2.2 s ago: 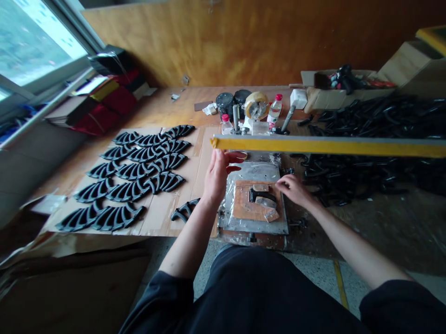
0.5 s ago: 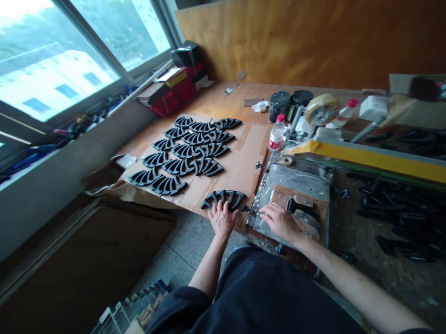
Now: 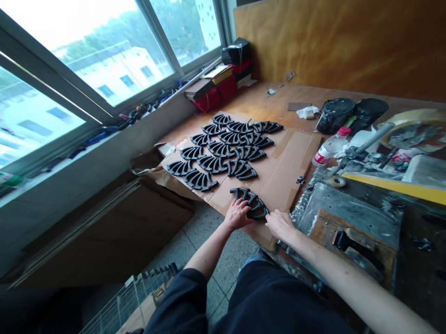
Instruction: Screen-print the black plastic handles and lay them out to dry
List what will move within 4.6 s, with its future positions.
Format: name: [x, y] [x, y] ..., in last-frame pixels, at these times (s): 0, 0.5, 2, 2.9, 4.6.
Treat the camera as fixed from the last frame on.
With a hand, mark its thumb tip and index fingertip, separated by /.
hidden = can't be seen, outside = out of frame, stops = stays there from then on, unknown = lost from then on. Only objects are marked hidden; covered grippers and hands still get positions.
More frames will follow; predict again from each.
screen-printing frame with yellow edge: [411, 186] [411, 186] [409, 261] [350, 250] [401, 199]
whitish block squeegee: [427, 172] [427, 172] [427, 172] [374, 252] [402, 221]
fan-shaped bunch of black handles: [251, 202] [234, 186] [236, 190] stops
black plastic handle: [237, 194] [222, 182] [226, 188] stops
left hand: [252, 221]/[251, 209] [234, 204]/[234, 194] [368, 213]/[363, 218] [323, 236]/[315, 220] unknown
right hand: [267, 223]/[268, 225] [265, 210]/[260, 221] outside [384, 264]/[367, 259] outside

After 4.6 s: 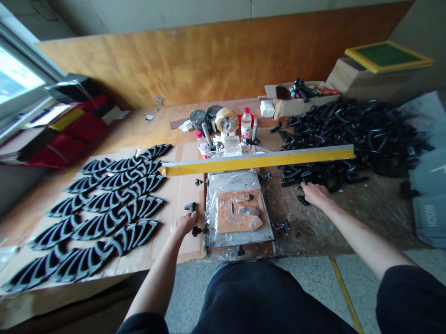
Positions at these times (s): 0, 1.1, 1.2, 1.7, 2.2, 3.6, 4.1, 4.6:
screen-printing frame with yellow edge: [251, 159] [254, 206] [253, 205] [252, 204] [253, 204] [282, 160] [284, 159] [254, 204]
whitish block squeegee: [232, 146] [232, 146] [232, 146] [240, 212] [243, 217] [226, 146] stops
black plastic handle: [304, 198] hidden hidden hidden hidden hidden [170, 215] [170, 215]
black plastic handle: hidden hidden hidden hidden hidden [302, 200] [237, 204] hidden
right hand: [307, 192]/[301, 186] [275, 174]/[272, 170] [263, 174]/[262, 164] [248, 208]/[240, 212] [247, 213]/[236, 214] [306, 199]/[297, 196] [238, 208]/[234, 206] unknown

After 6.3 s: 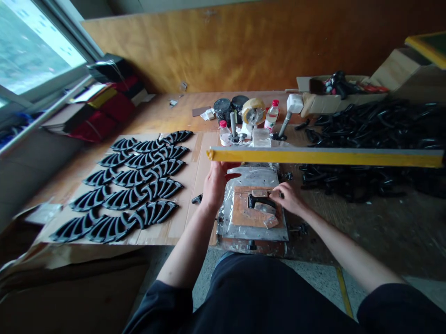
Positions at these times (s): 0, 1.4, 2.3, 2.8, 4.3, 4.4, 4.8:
screen-printing frame with yellow edge: [310, 156] [307, 165] [308, 158] [274, 199] [285, 186] [305, 166] [304, 157]
black plastic handle: [261, 200] [192, 208] stops
black plastic handle: hidden [303, 189] [258, 201] hidden hidden [262, 202] [243, 211]
left hand: [216, 160]/[230, 157] [199, 205]/[197, 216] [212, 166]/[218, 170] [228, 190]/[235, 189] [213, 174]/[228, 173] [215, 163]/[228, 160] [252, 207]/[258, 213]
right hand: [275, 191]/[278, 191] [291, 189]/[295, 189] [256, 202]/[256, 196] [296, 186]/[292, 185] [301, 155]/[299, 155] [291, 172]/[291, 175] [257, 207]/[258, 210]

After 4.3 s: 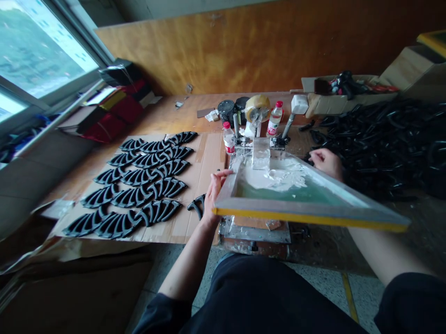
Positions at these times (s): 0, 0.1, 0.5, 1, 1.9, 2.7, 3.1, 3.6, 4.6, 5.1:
screen-printing frame with yellow edge: [286, 187] [306, 168] [305, 159] [305, 159] [275, 203] [268, 203] [270, 204] [306, 171] [301, 149] [301, 149]
whitish block squeegee: [261, 153] [261, 153] [261, 153] [261, 153] [261, 153] [262, 203] [260, 188] [261, 140] stops
black plastic handle: hidden [263, 204] [244, 212] [187, 216] stops
black plastic handle: hidden hidden hidden [304, 190] hidden hidden hidden [263, 202] [206, 216] [181, 222]
black plastic handle: hidden hidden hidden hidden hidden hidden hidden hidden [325, 195] [261, 202]
left hand: [215, 174]/[230, 174] [216, 164]/[230, 161] [253, 208]/[260, 214] [196, 214]/[199, 225] [228, 194]/[235, 191] [237, 206]/[235, 200] [237, 205]/[234, 198] [216, 161]/[230, 160] unknown
right hand: [304, 157]/[302, 157] [293, 174]/[293, 177] [259, 209]/[260, 211] [303, 196]/[300, 188] [303, 185]/[298, 181] [268, 206]/[264, 209] [259, 195]/[253, 185] [281, 191]/[283, 191] [326, 199]/[325, 194] [266, 206]/[257, 204]

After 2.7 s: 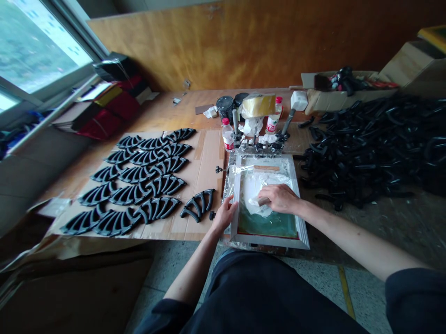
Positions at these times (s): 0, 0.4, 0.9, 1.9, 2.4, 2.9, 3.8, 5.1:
screen-printing frame with yellow edge: [268, 199] [269, 201] [306, 167] [301, 145] stops
whitish block squeegee: [262, 199] [260, 184] [261, 136] stops
black plastic handle: [210, 199] [210, 199] [210, 199] [210, 199] [210, 199] [205, 199] [190, 158] [214, 134]
black plastic handle: [203, 200] [203, 200] [203, 200] [203, 200] [203, 200] [196, 201] [181, 158] [207, 134]
black plastic handle: [197, 205] [197, 205] [197, 205] [197, 205] [197, 205] [188, 205] [175, 159] [201, 134]
black plastic handle: [190, 212] [190, 212] [190, 212] [190, 212] [190, 212] [182, 212] [167, 162] [195, 136]
black plastic handle: hidden hidden [262, 198] [205, 213] [181, 219] [180, 222] [167, 172] [191, 140]
black plastic handle: hidden hidden hidden [324, 191] [260, 199] stops
left hand: [237, 202]/[234, 197] [237, 201]/[233, 194] [216, 156]/[230, 156] unknown
right hand: [268, 202]/[263, 205] [259, 191]/[253, 181] [280, 187]/[283, 187] [325, 194]/[324, 190] [265, 202]/[257, 200] [218, 204]/[214, 205] [205, 200]/[200, 190] [213, 204]/[207, 200]

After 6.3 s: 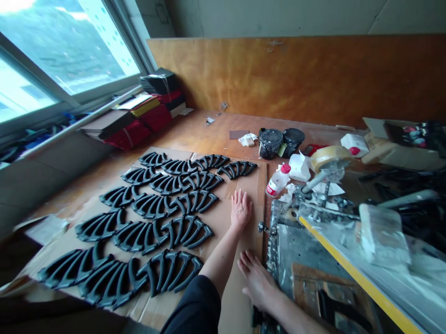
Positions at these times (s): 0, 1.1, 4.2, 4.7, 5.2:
screen-printing frame with yellow edge: [376, 269] [407, 332] hidden outside outside
black plastic handle: [343, 314] hidden hidden hidden [251, 266]
left hand: [249, 204]/[246, 194] outside/[355, 314] unknown
right hand: [243, 291]/[236, 261] outside/[426, 290] unknown

